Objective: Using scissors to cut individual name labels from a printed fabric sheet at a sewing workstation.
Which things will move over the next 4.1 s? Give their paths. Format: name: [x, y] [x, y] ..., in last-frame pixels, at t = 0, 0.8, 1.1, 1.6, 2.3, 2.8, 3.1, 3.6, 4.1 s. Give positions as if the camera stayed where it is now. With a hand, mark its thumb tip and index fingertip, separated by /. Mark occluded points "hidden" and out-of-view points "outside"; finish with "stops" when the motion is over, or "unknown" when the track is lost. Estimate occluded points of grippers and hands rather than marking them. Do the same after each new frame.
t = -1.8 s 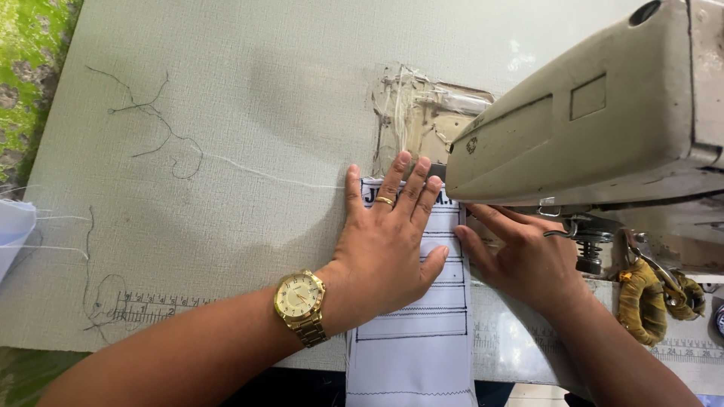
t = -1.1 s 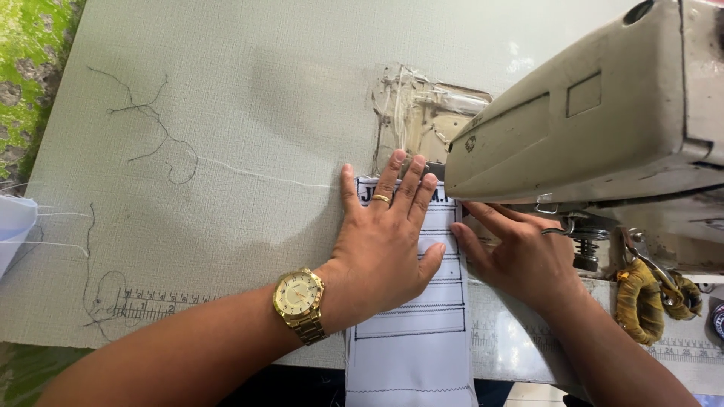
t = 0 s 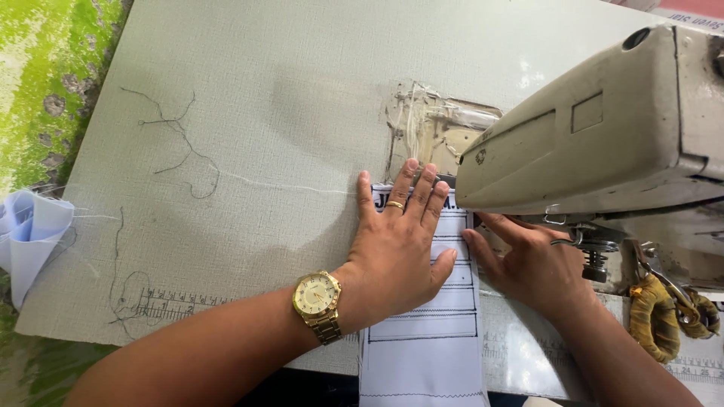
right hand: [470, 236]/[481, 212] [471, 233]/[487, 217] [472, 232]/[477, 213] [474, 234]/[474, 219] [471, 231]/[470, 217] [474, 228]/[473, 214] [474, 228]/[474, 213] [478, 229]/[476, 214] [537, 214]/[505, 207]

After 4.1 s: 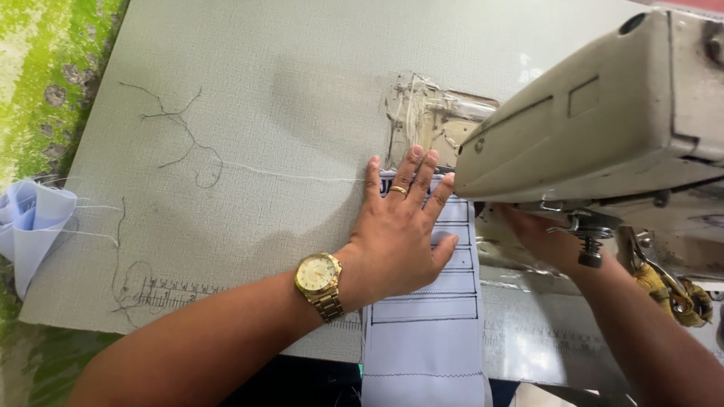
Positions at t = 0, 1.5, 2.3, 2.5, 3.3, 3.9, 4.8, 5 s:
white fabric sheet with printed boxes: [425, 305] [501, 333] [456, 378] [475, 388] [460, 366] outside [423, 388] [422, 368]
scissors with yellow wrapped handles: [659, 277] [659, 277] [659, 277] [659, 277] [659, 277] [652, 271] [639, 291] [670, 289]
left hand: [458, 236]/[450, 174] [459, 284]/[444, 211] [450, 268]/[437, 255] [471, 312]/[442, 296] [459, 271]/[424, 231] [455, 306]/[453, 316] [432, 276]/[433, 270] [441, 265]/[434, 229]

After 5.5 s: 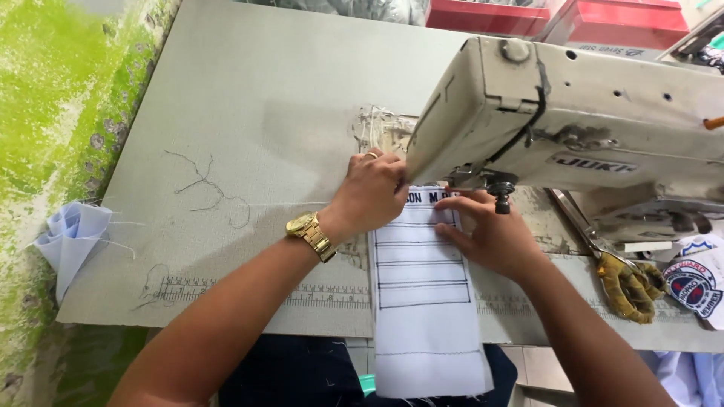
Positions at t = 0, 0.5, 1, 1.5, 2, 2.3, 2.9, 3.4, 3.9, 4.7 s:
white fabric sheet with printed boxes: [425, 287] [427, 279] [424, 275] [441, 286] [442, 308] [435, 307] [445, 308] [450, 245] [442, 269] [439, 290]
scissors with yellow wrapped handles: [600, 254] [600, 254] [600, 254] [602, 249] [604, 251] [597, 240] [507, 295] outside outside outside
left hand: [411, 189]/[405, 188] [410, 187]/[405, 194] [384, 188]/[382, 175] [387, 233]/[390, 214] [378, 224]/[367, 239] [371, 227]/[362, 237] [396, 217]/[421, 231] [399, 303]/[375, 292] [366, 352]/[358, 347] [384, 351]/[379, 382]
right hand: [438, 233]/[437, 212] [454, 201]/[477, 200] [440, 200]/[471, 200] [626, 267]/[625, 244] [636, 297]/[626, 249] [633, 279]/[622, 252] [560, 334]/[545, 302] outside outside outside

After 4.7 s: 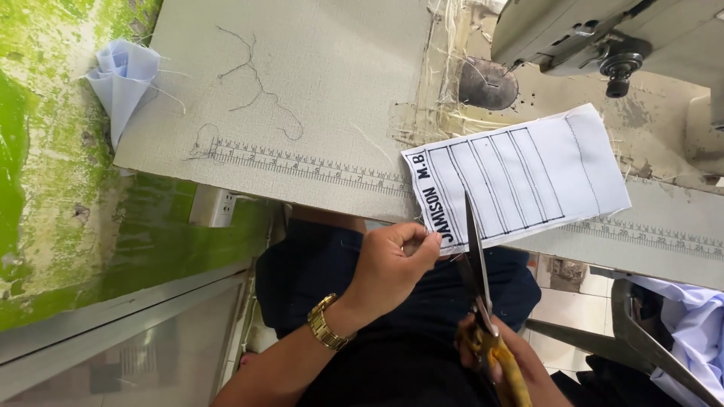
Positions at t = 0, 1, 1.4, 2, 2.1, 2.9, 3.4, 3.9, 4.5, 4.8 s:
white fabric sheet with printed boxes: [515, 181] [509, 168] [511, 170] [513, 166] [510, 164] [502, 160] [508, 157] [511, 152] [523, 160] [562, 200]
scissors with yellow wrapped handles: [484, 311] [472, 297] [480, 303] [475, 302] [473, 301] [451, 262] [448, 252] [449, 242] [559, 295] [637, 334]
left hand: [440, 236]/[430, 264] [434, 227]/[420, 255] [437, 229]/[428, 252] [433, 228]/[428, 246] [431, 220]/[417, 202] [420, 186]/[415, 126] [423, 189]/[415, 122] [424, 192]/[418, 122] [471, 216]/[474, 157] [569, 251]/[568, 252]
right hand: [489, 363]/[463, 322] [480, 346]/[456, 323] [481, 351]/[466, 324] [472, 352]/[461, 330] [469, 349]/[461, 327] [442, 304]/[431, 282] [435, 298]/[434, 276] [434, 287]/[436, 260] [528, 345]/[533, 317] [615, 369]/[598, 343]

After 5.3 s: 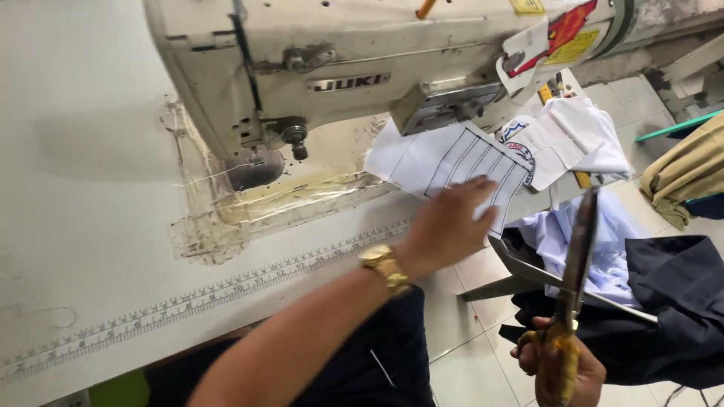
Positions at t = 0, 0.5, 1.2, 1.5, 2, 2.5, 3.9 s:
white fabric sheet with printed boxes: [452, 167] [439, 181] stops
scissors with yellow wrapped handles: [563, 311] [479, 287] [360, 334] [344, 336] [348, 336] [380, 279] [324, 348]
JAMISON M.B name label: hidden [397, 199] [201, 368] [201, 368] [208, 369] [271, 336] [185, 291]
left hand: [493, 207]/[495, 183] [388, 212]/[402, 171] [236, 324]/[239, 340] [234, 322]/[240, 338] [246, 328]/[244, 349] [225, 347]/[223, 306] [214, 322]/[166, 262]
right hand: [551, 340]/[536, 324] [477, 327]/[464, 309] [385, 372]/[361, 333] [363, 377]/[343, 347] [362, 373]/[356, 360] [338, 312]/[344, 284] [325, 398]/[314, 363]

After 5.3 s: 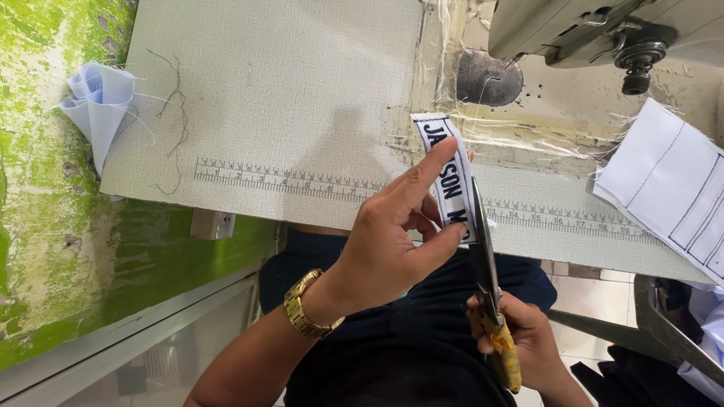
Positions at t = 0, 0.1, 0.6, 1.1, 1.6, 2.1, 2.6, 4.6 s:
scissors with yellow wrapped handles: [490, 300] [490, 300] [487, 289] [486, 285] [481, 285] [486, 281] [503, 282] hidden
JAMISON M.B name label: [448, 181] [448, 181] [452, 180] [463, 193] [458, 192] [470, 221] [466, 254] [401, 186]
left hand: [458, 228]/[447, 142] [459, 228]/[447, 143] [464, 228]/[451, 144] [456, 223]/[444, 148] [454, 224]/[436, 147] [462, 249]/[455, 176] [456, 271]/[456, 198] [408, 190]/[412, 195]
right hand: [470, 338]/[469, 308] [469, 335]/[470, 308] [470, 335]/[470, 309] [464, 325]/[471, 294] [463, 325]/[469, 297] [466, 319]/[473, 293] [479, 327]/[482, 304] unknown

